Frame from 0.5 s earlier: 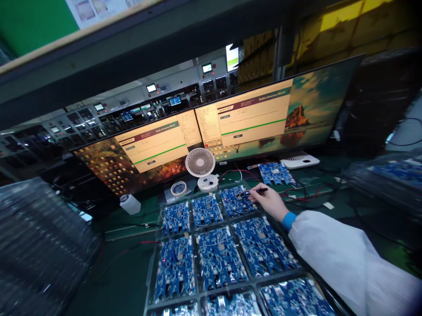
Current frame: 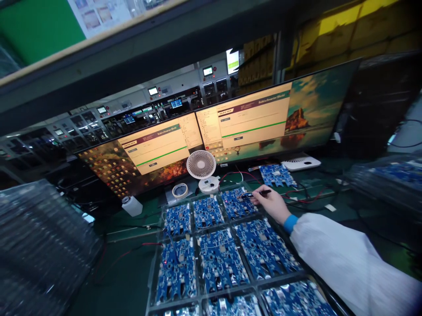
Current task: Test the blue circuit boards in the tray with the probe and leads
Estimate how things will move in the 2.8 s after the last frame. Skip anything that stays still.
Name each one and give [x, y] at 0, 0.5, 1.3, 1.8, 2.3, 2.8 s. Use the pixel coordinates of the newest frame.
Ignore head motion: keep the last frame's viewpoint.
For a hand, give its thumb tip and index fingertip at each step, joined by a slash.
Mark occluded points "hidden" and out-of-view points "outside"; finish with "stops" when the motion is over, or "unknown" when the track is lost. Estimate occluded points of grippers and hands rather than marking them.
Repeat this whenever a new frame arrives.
black marker pen: [258, 194] [313, 232] hidden outside outside outside
black pen cap: hidden outside hidden [418, 272] [380, 296] [384, 299]
right hand: [252, 190]/[251, 191] [311, 225]/[293, 227] unknown

